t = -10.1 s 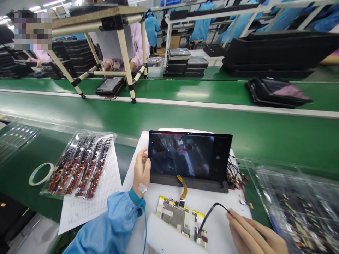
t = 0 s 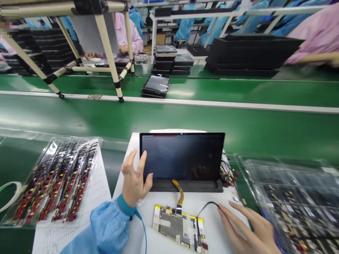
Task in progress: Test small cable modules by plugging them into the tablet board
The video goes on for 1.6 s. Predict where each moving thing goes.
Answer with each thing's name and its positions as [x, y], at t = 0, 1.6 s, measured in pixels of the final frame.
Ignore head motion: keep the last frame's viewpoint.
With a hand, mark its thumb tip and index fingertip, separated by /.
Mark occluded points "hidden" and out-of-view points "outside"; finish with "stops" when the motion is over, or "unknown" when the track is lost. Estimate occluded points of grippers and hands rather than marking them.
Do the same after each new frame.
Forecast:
left hand: [148, 171]/[146, 152] [167, 251]/[177, 247]
right hand: [225, 213]/[223, 208] [209, 205]/[203, 191]

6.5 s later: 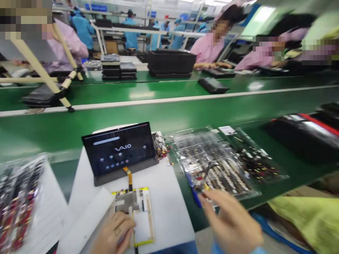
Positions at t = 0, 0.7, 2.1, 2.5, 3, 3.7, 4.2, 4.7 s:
white foam sheet: [86, 223] [86, 223] [80, 226] [91, 225] [137, 212] [139, 215] [136, 215] [133, 221]
black cable module: [206, 176] [144, 188] [139, 184] stops
left hand: [123, 230]/[133, 232] [132, 216]/[137, 214] [103, 225]/[106, 205] [93, 231]/[94, 208] [139, 224]/[143, 205] [134, 229]/[142, 211] [129, 222]/[140, 214] [123, 236]/[134, 217]
right hand: [195, 191]/[198, 185] [148, 208]/[144, 210] [139, 199]/[136, 180] [123, 189]/[122, 165] [162, 172]/[156, 163] [148, 159]/[148, 146] [147, 159]/[145, 158] [148, 170]/[146, 173]

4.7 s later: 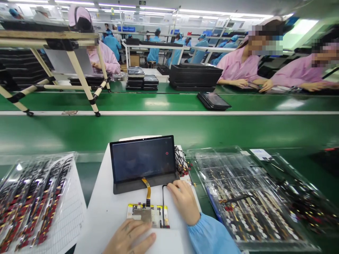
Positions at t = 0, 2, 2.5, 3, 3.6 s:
white foam sheet: [157, 242] hidden hidden [133, 227] [141, 242]
black cable module: [163, 199] hidden hidden [172, 199] [162, 200]
left hand: outside/[154, 236] [119, 167]/[117, 156] [120, 168]/[116, 156] [115, 171]/[106, 159] [140, 251]/[148, 231]

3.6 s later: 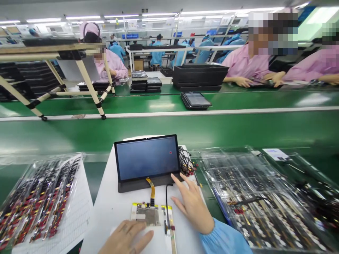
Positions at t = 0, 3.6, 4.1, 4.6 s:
white foam sheet: [146, 243] hidden hidden [114, 232]
black cable module: [167, 200] [327, 203] hidden hidden
right hand: [174, 194]/[173, 177] [332, 204]/[333, 204] outside [239, 221]/[239, 211]

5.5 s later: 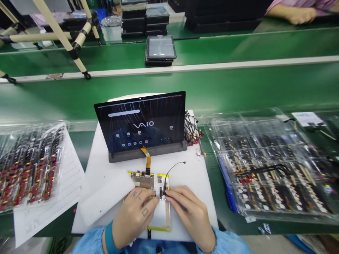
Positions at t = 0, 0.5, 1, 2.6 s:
white foam sheet: [104, 200] [104, 200] [104, 200] [146, 206]
left hand: [153, 201]/[159, 199] [152, 201]/[161, 193] [149, 199]/[163, 194] [142, 214]/[157, 194]
right hand: [171, 194]/[164, 192] [171, 194]/[163, 192] [169, 194]/[161, 192] [173, 156]/[169, 156]

